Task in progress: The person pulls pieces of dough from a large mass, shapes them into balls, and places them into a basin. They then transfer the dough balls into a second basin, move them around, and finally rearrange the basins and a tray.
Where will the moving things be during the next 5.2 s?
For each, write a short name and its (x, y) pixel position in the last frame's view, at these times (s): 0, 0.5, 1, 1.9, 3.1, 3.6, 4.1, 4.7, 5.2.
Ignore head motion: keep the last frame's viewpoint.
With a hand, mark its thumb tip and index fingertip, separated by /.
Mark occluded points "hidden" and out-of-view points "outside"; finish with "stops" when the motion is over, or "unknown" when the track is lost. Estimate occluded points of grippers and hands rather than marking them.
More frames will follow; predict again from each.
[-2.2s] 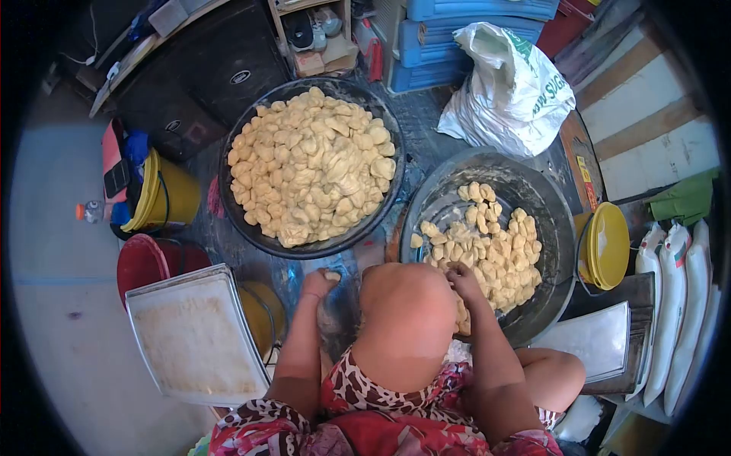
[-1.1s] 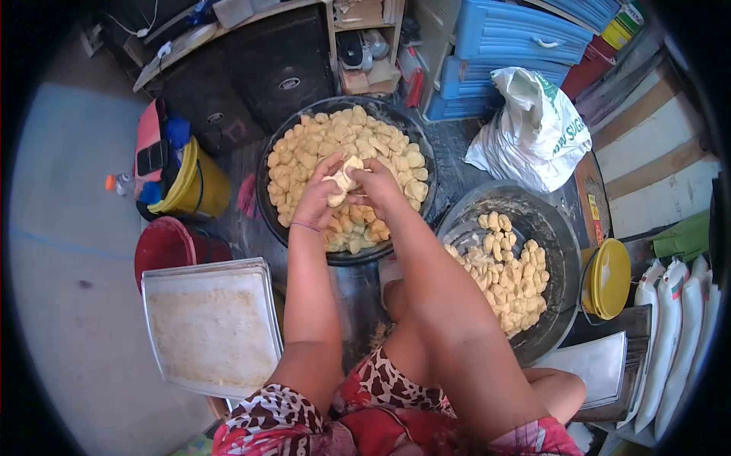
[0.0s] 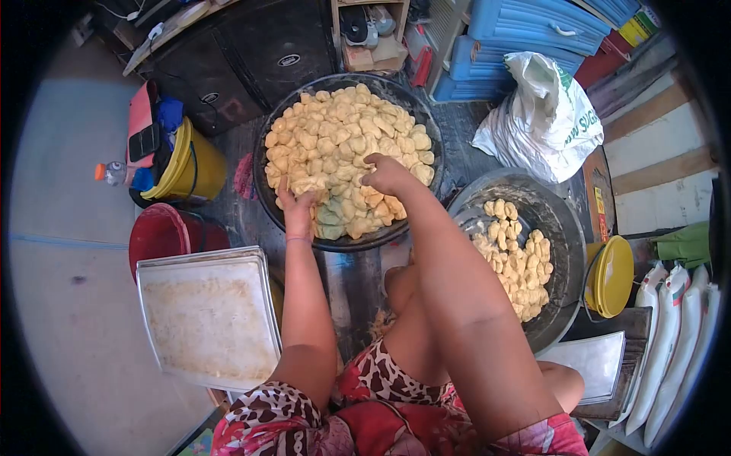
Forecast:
small clump of dough balls: (306, 186) (334, 207) hidden hidden hidden hidden hidden hidden hidden
left hand: (313, 188)/(297, 178) (323, 190)/(330, 185) (316, 178)/(306, 169) (445, 240)/(437, 242) (476, 234)/(470, 241) (485, 240)/(474, 243) (500, 272)/(490, 262) (470, 249)/(459, 262) (471, 266)/(454, 265)
right hand: (363, 177)/(368, 157) (349, 192)/(355, 173) (339, 148)/(361, 121) (535, 308)/(523, 306) (507, 269)/(525, 273) (537, 266)/(536, 278) (513, 282)/(509, 278) (495, 272)/(479, 279) (499, 295)/(483, 307)

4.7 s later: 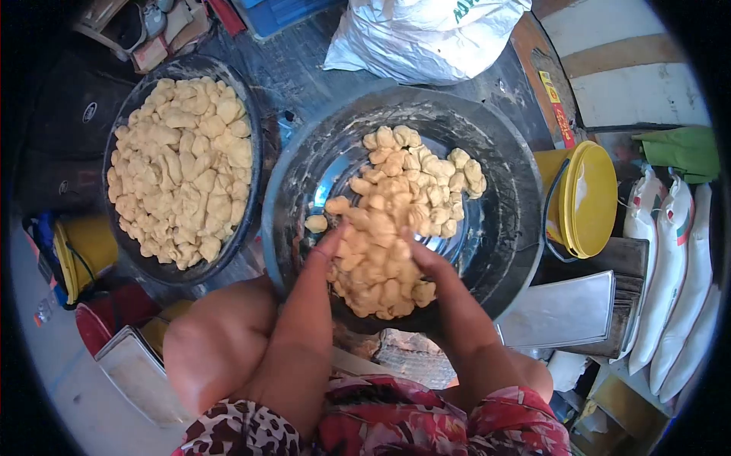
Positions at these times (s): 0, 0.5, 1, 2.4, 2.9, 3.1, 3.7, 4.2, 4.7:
left hand: (351, 215)/(352, 228) (362, 234)/(349, 231) (376, 236)/(374, 232) (331, 181)/(326, 179) (398, 238)/(382, 222) (384, 217)/(374, 224) (370, 206)/(356, 200) (367, 210)/(355, 207) (364, 194)/(381, 201)
right hand: (401, 230)/(387, 241) (419, 255)/(408, 269) (408, 236)/(393, 238) (432, 175)/(458, 179) (437, 218)/(438, 216) (408, 139)/(430, 135) (455, 221)/(464, 234) (414, 218)/(394, 233) (413, 194)/(387, 203)

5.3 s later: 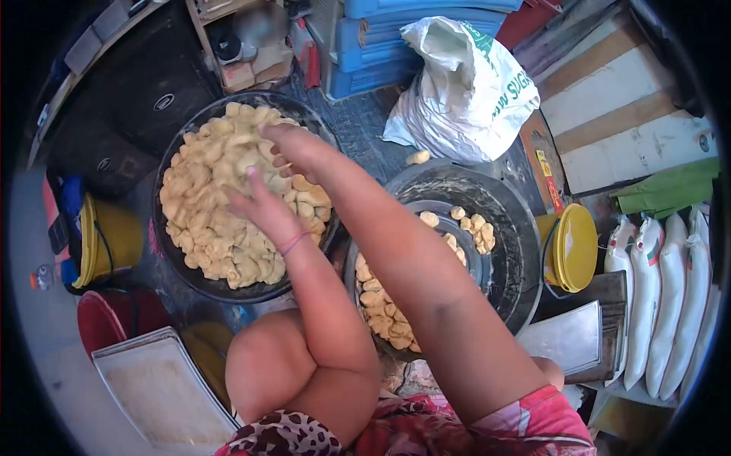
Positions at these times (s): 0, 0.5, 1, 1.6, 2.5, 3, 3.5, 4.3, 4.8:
large gray plastic basin: (457, 253) (442, 251) (458, 253) (453, 256) (444, 263) stops
few dough pieces: (419, 157) (419, 157) (391, 150) (373, 146) (381, 118) hidden hidden hidden hidden
handful of dough balls: hidden hidden hidden hidden hidden hidden hidden (407, 293) (432, 231)
left hand: (249, 165)/(230, 177) (410, 193)/(406, 194) (392, 178)/(398, 170) (348, 141)/(343, 139) (340, 120)/(338, 109) (434, 215)/(431, 206) (434, 264)/(418, 245) (415, 262)/(402, 273) (443, 194)/(430, 199)
right hand: (266, 128)/(272, 139) (437, 158)/(440, 155) (447, 194)/(454, 191) (441, 177)/(446, 176) (475, 205)/(482, 201) (430, 225)/(438, 213) (464, 287)/(467, 294) (431, 281)/(409, 283) (467, 215)/(437, 209)

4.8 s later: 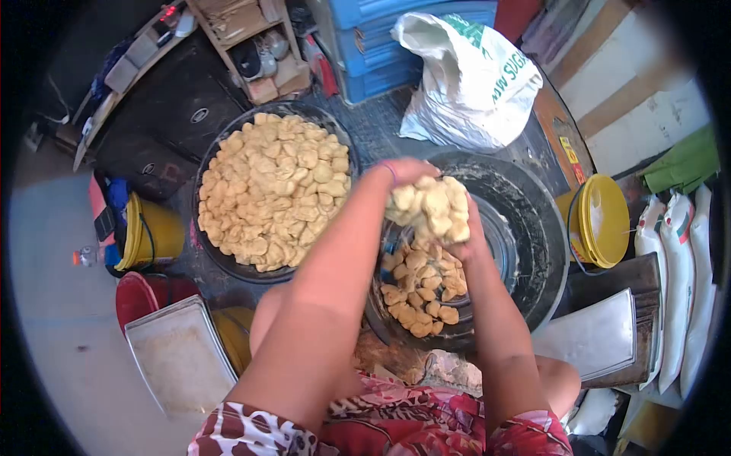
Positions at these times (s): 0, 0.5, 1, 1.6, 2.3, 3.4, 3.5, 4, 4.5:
handful of dough balls: (432, 207) (277, 186) hidden hidden hidden hidden hidden hidden hidden
handful of dough balls: hidden hidden hidden (436, 274) (435, 287) (283, 204) hidden hidden hidden
left hand: (437, 170)/(431, 179) (271, 145)/(255, 147) (449, 212)/(445, 201) (427, 282)/(412, 253) (418, 293)/(420, 262) (263, 187)/(236, 176) (264, 197)/(230, 188) (419, 225)/(428, 202) (414, 242)/(432, 210)
right hand: (463, 189)/(435, 186) (302, 175)/(306, 172) (493, 236)/(506, 237) (439, 291)/(452, 265) (435, 310)/(456, 285) (306, 201)/(308, 176) (344, 203)/(345, 183) (491, 272)/(511, 279) (424, 239)/(446, 214)

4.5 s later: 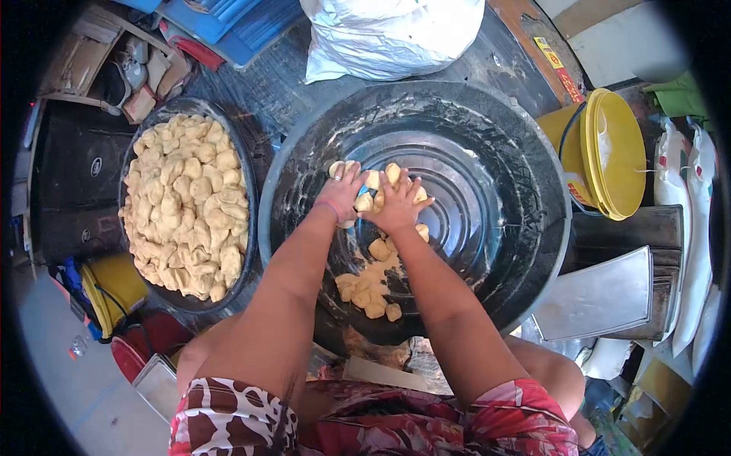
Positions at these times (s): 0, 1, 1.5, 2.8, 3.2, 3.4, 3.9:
handful of dough balls: (371, 190) (378, 182) (384, 185) (357, 215) (130, 218) hidden hidden
small handful of dough balls: hidden hidden hidden (364, 296) (364, 296) (364, 296) (383, 286)
left hand: (352, 216)/(367, 169) (348, 211)/(362, 169) (352, 211)/(363, 169) (348, 228)/(355, 190) (114, 222)/(125, 176) (127, 196)/(128, 165) (373, 284)/(361, 259)
right hand: (363, 211)/(387, 170) (391, 183)/(386, 176) (402, 177)/(407, 175) (370, 223)/(371, 190) (108, 222)/(123, 177) (215, 212)/(219, 180) (401, 267)/(416, 248)

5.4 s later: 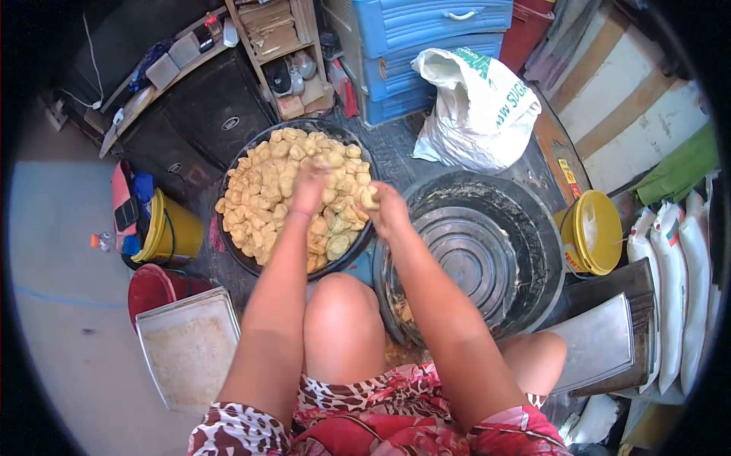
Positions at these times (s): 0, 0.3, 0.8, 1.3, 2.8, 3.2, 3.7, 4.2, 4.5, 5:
large gray plastic basin: (468, 256) (468, 256) (468, 256) (468, 256) (634, 350) (552, 454) outside hidden hidden hidden
left hand: (322, 162)/(315, 159) (326, 196)/(322, 189) (373, 200)/(360, 164) (352, 211)/(351, 205) unknown
right hand: (368, 187)/(364, 176) (412, 228)/(411, 222) (410, 303)/(411, 304) (465, 215)/(467, 193) (653, 419)/(653, 408) outside outside (568, 419)/(576, 411) (598, 328)/(601, 304) (424, 208)/(422, 199)

